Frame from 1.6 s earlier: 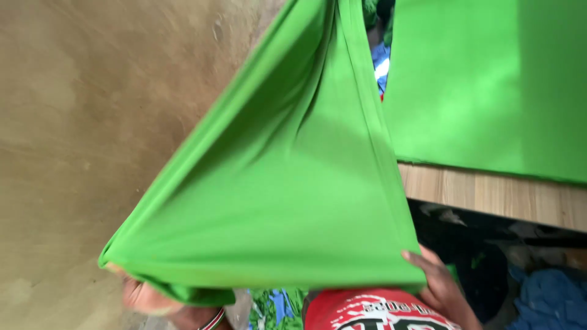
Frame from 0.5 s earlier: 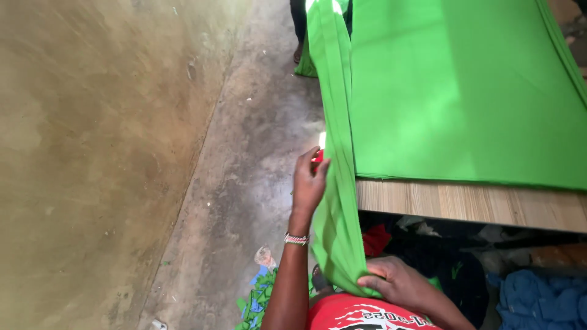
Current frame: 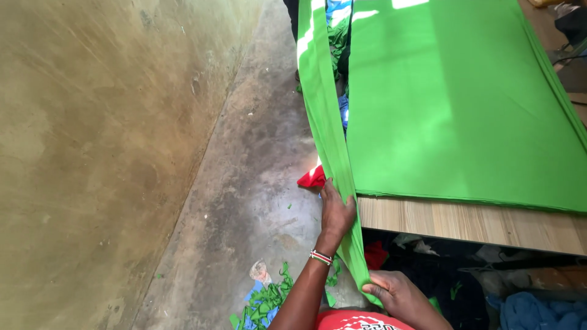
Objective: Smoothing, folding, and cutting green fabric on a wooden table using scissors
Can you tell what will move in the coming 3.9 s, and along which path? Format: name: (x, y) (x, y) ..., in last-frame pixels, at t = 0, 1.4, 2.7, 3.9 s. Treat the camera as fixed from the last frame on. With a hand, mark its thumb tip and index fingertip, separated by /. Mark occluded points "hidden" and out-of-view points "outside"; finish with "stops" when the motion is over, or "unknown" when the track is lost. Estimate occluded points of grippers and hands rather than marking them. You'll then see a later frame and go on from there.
green fabric sheet: (326, 124) (328, 158) (341, 133) (335, 155)
left hand: (350, 196)/(330, 179) (280, 216)/(284, 216) (309, 201)/(308, 205) (332, 210)/(336, 207)
right hand: (362, 287)/(380, 293) (405, 217)/(406, 213) (393, 213)/(396, 211) (341, 218)/(339, 216)

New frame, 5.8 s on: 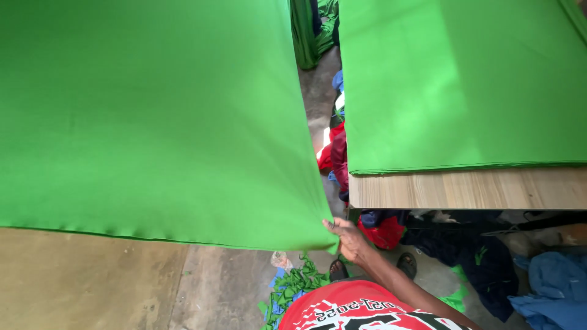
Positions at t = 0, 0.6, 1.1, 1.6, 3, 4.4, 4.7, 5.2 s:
green fabric sheet: (160, 124) (265, 98) (493, 48) (580, 5) (508, 74) (528, 65) (520, 63) (539, 34)
right hand: (325, 220)/(324, 221) (455, 153)/(458, 154) outside outside outside outside (547, 119)/(567, 106) (541, 119)/(562, 107)

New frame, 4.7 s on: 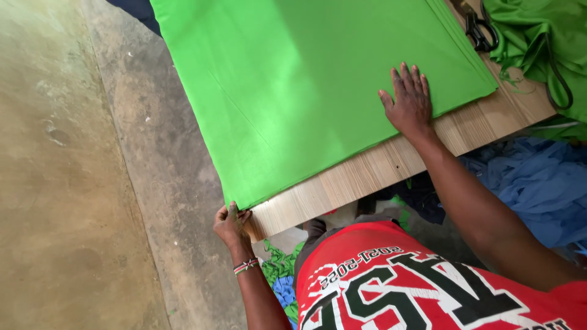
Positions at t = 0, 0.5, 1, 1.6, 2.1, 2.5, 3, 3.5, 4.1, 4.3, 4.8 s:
green fabric sheet: (307, 78) (292, 66) stops
left hand: (232, 204)/(232, 206) (256, 144)/(229, 142) (294, 140)/(266, 130) (279, 144)/(257, 135) (273, 149)/(253, 139) (272, 149)/(252, 139) (272, 149)/(252, 139) (275, 147)/(254, 138) (263, 147)/(235, 151) (257, 128)/(228, 132) (252, 119)/(227, 115)
right hand: (380, 94)/(395, 72) (378, 92)/(393, 71) (413, 62)/(433, 39) (419, 70)/(434, 50) (420, 71)/(434, 50) (419, 71)/(433, 50) (420, 71)/(433, 50) (421, 69)/(434, 49) (400, 67)/(411, 43) stops

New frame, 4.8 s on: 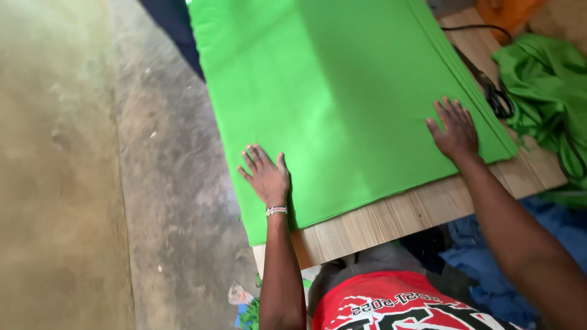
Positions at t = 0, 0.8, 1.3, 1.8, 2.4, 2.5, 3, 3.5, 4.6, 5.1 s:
left hand: (282, 152)/(256, 145) (290, 148)/(265, 138) (286, 151)/(262, 141) (287, 149)/(262, 143) (285, 150)/(264, 144) (281, 153)/(263, 146) (266, 199)/(248, 198) (266, 226)/(255, 220) (260, 226)/(252, 223) (263, 222)/(248, 221)
right hand: (428, 120)/(437, 102) (388, 75)/(396, 55) (415, 37)/(431, 20) (480, 126)/(482, 113) (443, 143)/(446, 132) (432, 145)/(437, 132) (431, 145)/(436, 131) (431, 146)/(436, 133) (431, 146)/(435, 135) (436, 179)/(448, 158)

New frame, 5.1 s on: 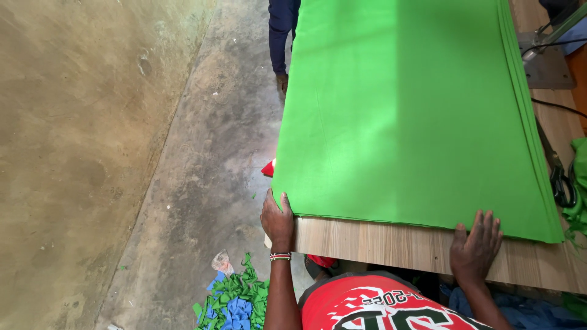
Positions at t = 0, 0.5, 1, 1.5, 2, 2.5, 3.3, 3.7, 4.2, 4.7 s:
left hand: (282, 195)/(269, 189) (285, 200)/(280, 196) (282, 209)/(276, 206) (274, 234)/(266, 230) (274, 252)/(263, 242) (263, 250)/(265, 247) (263, 243)/(263, 242) (256, 244)/(258, 244) (211, 229)/(215, 232) (177, 218)/(184, 219)
right hand: (461, 227)/(482, 213) (457, 242)/(489, 235) (459, 243)/(474, 238) (461, 247)/(474, 241) (464, 252)/(475, 241) (464, 252)/(471, 241) (420, 242)/(431, 232) (425, 244)/(433, 233) (404, 248)/(408, 241) (273, 248)/(273, 234)

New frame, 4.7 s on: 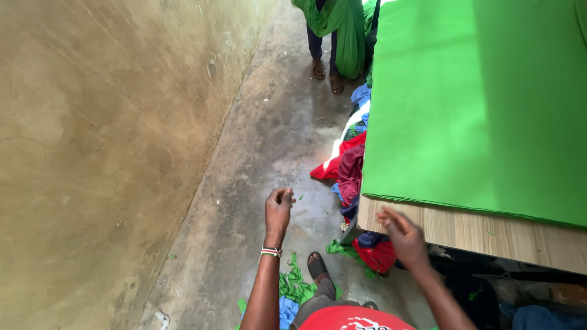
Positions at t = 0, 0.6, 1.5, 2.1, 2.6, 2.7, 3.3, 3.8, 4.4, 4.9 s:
green fabric sheet: (341, 27) (315, 148) (311, 176) (285, 206) (281, 185) (318, 187) (357, 172) (330, 152) (333, 147) (338, 143)
left hand: (288, 190)/(291, 193) (325, 162)/(322, 153) (301, 252)/(304, 249) (152, 294)/(154, 288) (212, 246)/(186, 230) (297, 285)/(263, 231) (325, 247)/(329, 242) (335, 185)/(325, 167) (300, 180)/(302, 176) (324, 183)/(322, 179)
right hand: (387, 221)/(384, 208) (359, 144)/(333, 147) (334, 266)/(336, 258) (371, 293)/(369, 284) (366, 299)/(356, 290) (369, 272)/(358, 257) (397, 252)/(393, 237) (343, 269)/(346, 272) (378, 210)/(378, 202) (379, 193)/(383, 194)

